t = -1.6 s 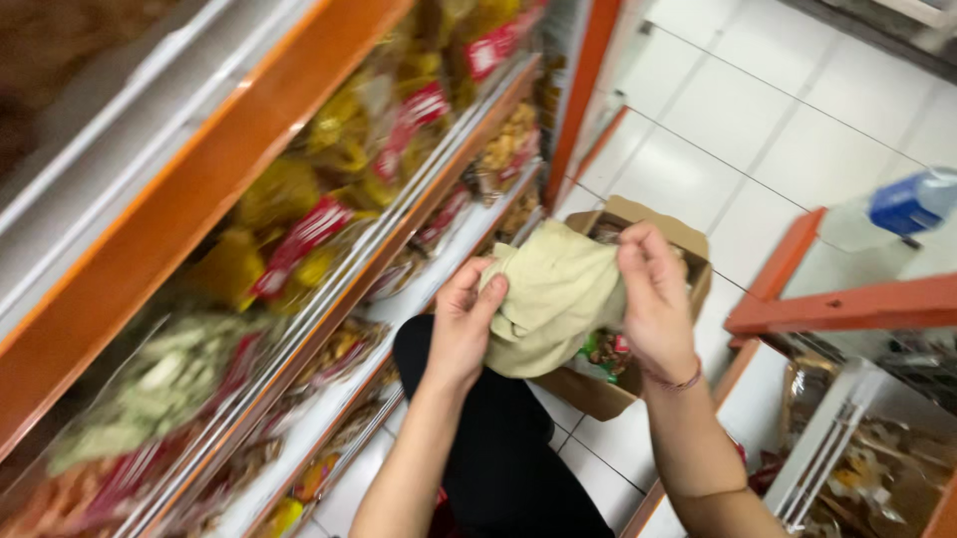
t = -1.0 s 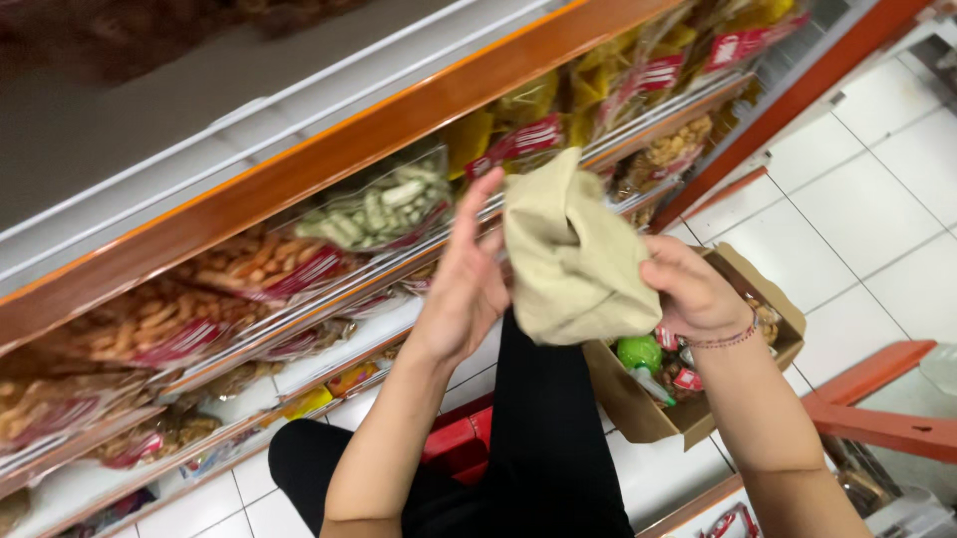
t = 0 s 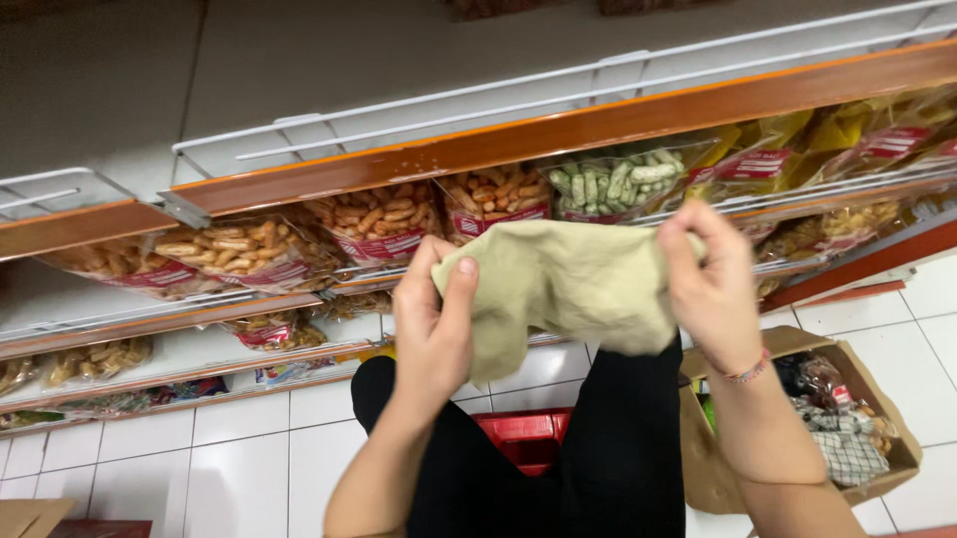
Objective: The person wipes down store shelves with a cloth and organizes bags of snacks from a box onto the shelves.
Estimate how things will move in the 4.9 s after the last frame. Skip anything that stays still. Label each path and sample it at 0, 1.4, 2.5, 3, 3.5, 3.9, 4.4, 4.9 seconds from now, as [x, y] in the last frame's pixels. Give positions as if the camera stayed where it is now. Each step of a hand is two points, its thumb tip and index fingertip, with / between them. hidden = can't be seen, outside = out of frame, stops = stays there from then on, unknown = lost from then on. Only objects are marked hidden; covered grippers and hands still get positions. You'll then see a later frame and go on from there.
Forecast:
pale green cleaning cloth: [556, 287] [287, 204] [386, 198] [388, 201] [241, 210] [447, 192] [301, 220] [237, 186]
left hand: [468, 259]/[467, 282] [325, 241]/[307, 182] [414, 221]/[423, 176] [444, 225]/[429, 166] [295, 220]/[265, 188] [446, 224]/[449, 171] [345, 249]/[298, 197] [309, 199]/[248, 159]
right hand: [666, 229]/[664, 246] [507, 199]/[520, 119] [533, 219]/[521, 172] [532, 227]/[527, 173] [537, 220]/[529, 156] [543, 218]/[540, 138] [550, 217]/[549, 135] [540, 217]/[550, 135]

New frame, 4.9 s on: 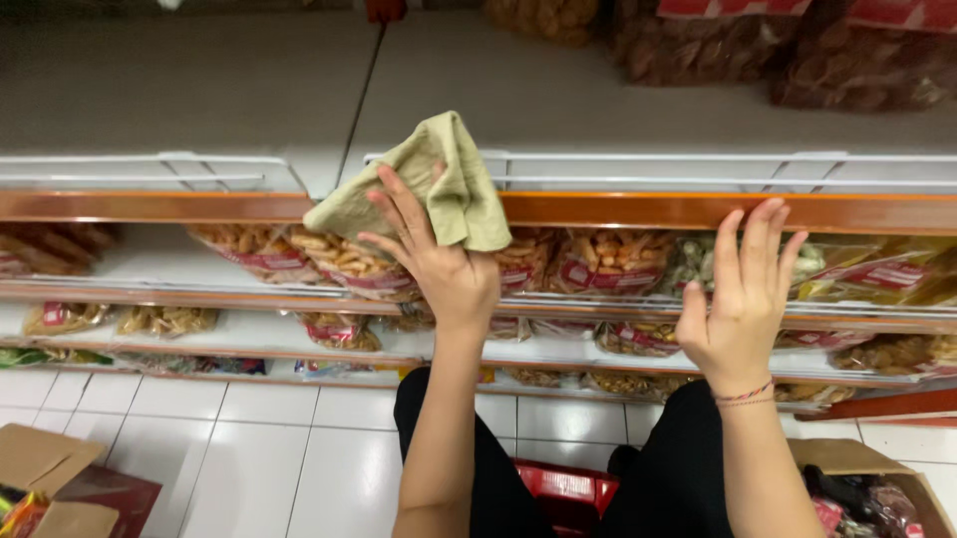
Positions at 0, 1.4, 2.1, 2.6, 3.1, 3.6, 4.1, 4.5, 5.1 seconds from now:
pale green cleaning cloth: [422, 191] [569, 219] [639, 237] [720, 289] outside outside outside outside outside
left hand: [476, 216]/[443, 170] [569, 254]/[621, 210] [636, 271]/[705, 244] [720, 317]/[777, 283] outside outside outside outside outside
right hand: [695, 281]/[734, 206] [885, 308]/[916, 252] [935, 306]/[956, 275] outside outside outside outside outside outside

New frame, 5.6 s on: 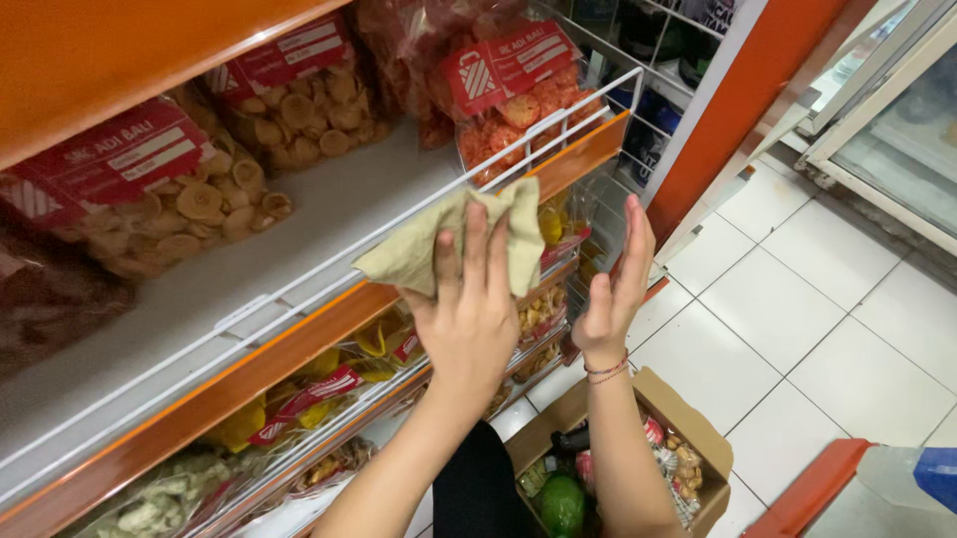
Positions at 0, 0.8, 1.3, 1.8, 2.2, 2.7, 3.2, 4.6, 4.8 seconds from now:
pale green cleaning cloth: [456, 242] [333, 297] [577, 156] [357, 314] [316, 310] [477, 241] [571, 184] [22, 492] outside
left hand: [485, 263]/[495, 206] [396, 319]/[388, 248] [572, 187]/[616, 117] [385, 344]/[387, 287] [363, 347]/[352, 279] [523, 249]/[502, 203] [580, 232]/[600, 169] [101, 518]/[35, 461] outside
right hand: [604, 269]/[639, 204] [600, 277]/[629, 215] [598, 276]/[624, 216] [508, 261]/[499, 207] [516, 245]/[489, 224] [602, 270]/[597, 241] [634, 275]/[646, 239] [272, 405]/[246, 381] [202, 449]/[165, 430]

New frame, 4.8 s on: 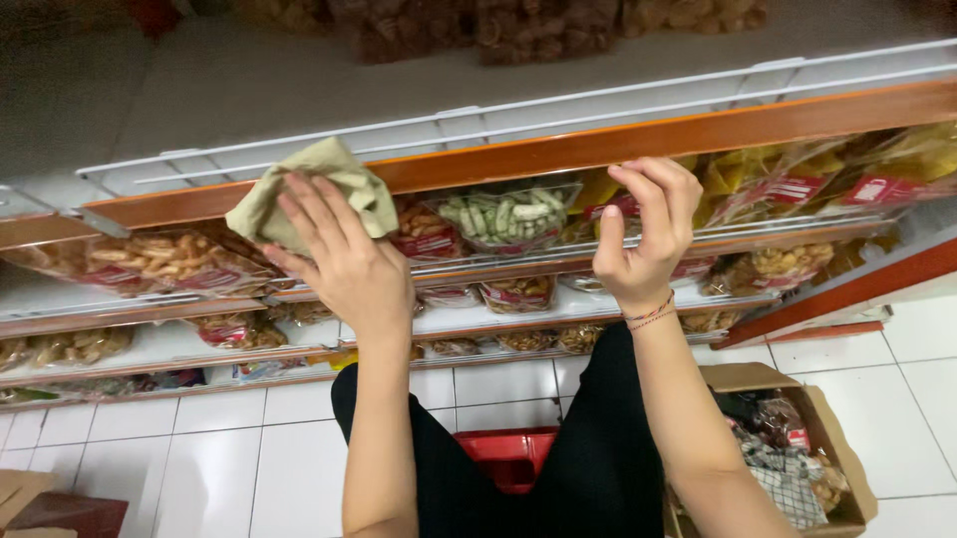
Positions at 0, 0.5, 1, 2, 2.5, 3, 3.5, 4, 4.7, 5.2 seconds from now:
pale green cleaning cloth: [314, 194] [353, 185] [482, 185] [288, 186] [332, 149] [186, 168] [76, 169] outside [321, 289] [330, 293]
left hand: [359, 230]/[316, 177] [391, 222]/[375, 159] [501, 219]/[520, 168] [346, 201]/[329, 153] [389, 155]/[373, 114] [266, 183]/[199, 140] [153, 178]/[89, 131] [41, 198]/[15, 170] [348, 280]/[308, 273] [357, 285]/[310, 285]
right hand: [613, 206]/[616, 173] [517, 199]/[535, 132] [611, 191]/[659, 125] [591, 210]/[613, 158] [508, 198]/[526, 142] [343, 184]/[334, 109] [345, 190]/[348, 119] [340, 184]/[349, 111] [391, 325]/[374, 286] [404, 321]/[381, 281]

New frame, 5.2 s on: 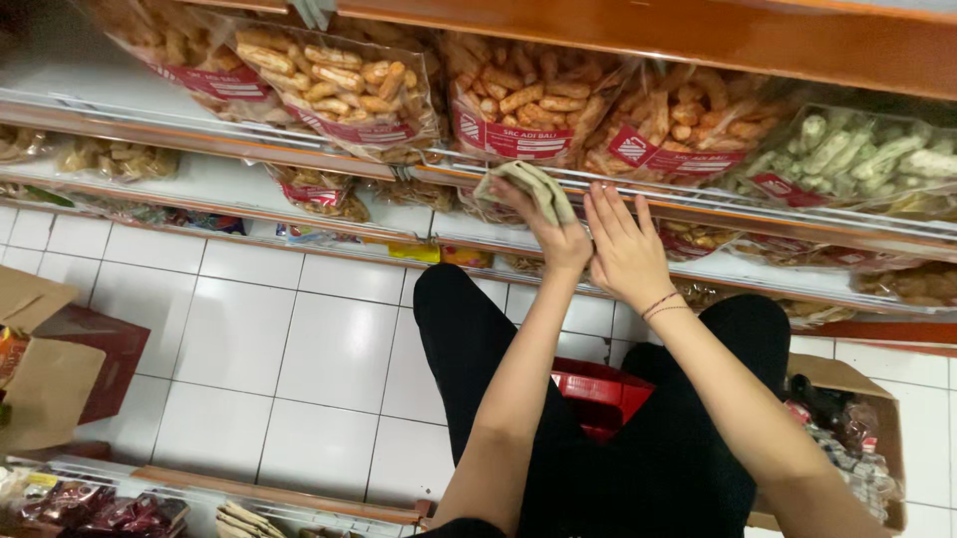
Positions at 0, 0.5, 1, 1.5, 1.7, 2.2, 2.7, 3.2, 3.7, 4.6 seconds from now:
pale green cleaning cloth: [523, 191] [508, 188] [474, 191] [717, 212] [792, 228] [723, 230] outside outside outside outside
left hand: [562, 190]/[499, 174] [553, 192]/[519, 171] [524, 211]/[524, 183] [697, 222]/[765, 215] [757, 241]/[832, 220] [710, 250]/[769, 232] [927, 282]/outside outside outside outside
right hand: [594, 247]/[588, 193] [620, 242]/[616, 199] [699, 248]/[711, 215] [789, 248]/[813, 219] [860, 268]/[897, 242] [919, 305]/outside outside outside outside outside

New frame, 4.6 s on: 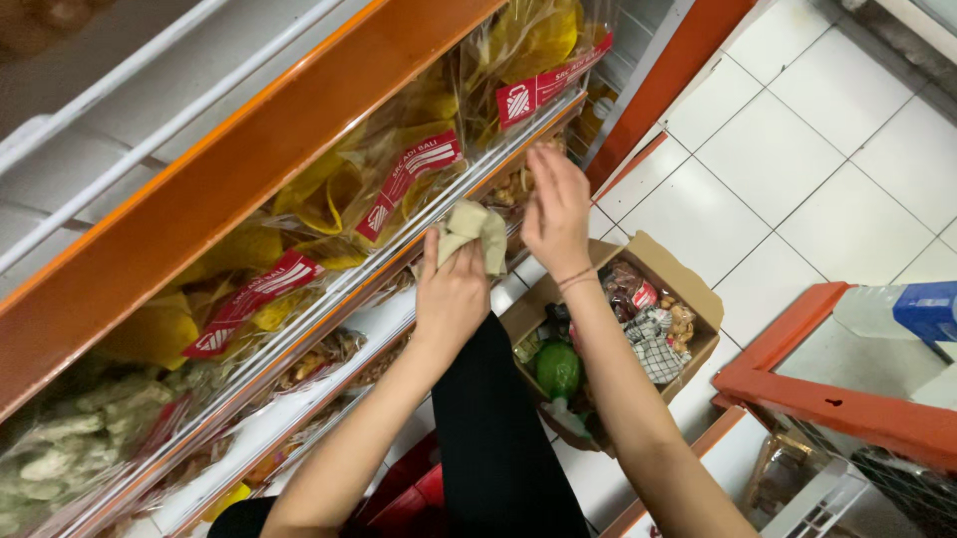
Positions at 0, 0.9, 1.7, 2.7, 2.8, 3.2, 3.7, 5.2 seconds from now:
pale green cleaning cloth: [471, 236] [476, 218] [449, 241] [71, 536] outside outside outside outside
left hand: [482, 271]/[477, 235] [502, 247]/[478, 203] [461, 269]/[465, 223] outside/[60, 520] outside outside outside outside/[42, 532]
right hand: [540, 191]/[532, 148] [534, 211]/[524, 184] [518, 234]/[512, 203] [173, 485]/[101, 491] [152, 504]/[79, 512] outside [126, 525]/outside [123, 515]/[69, 499]

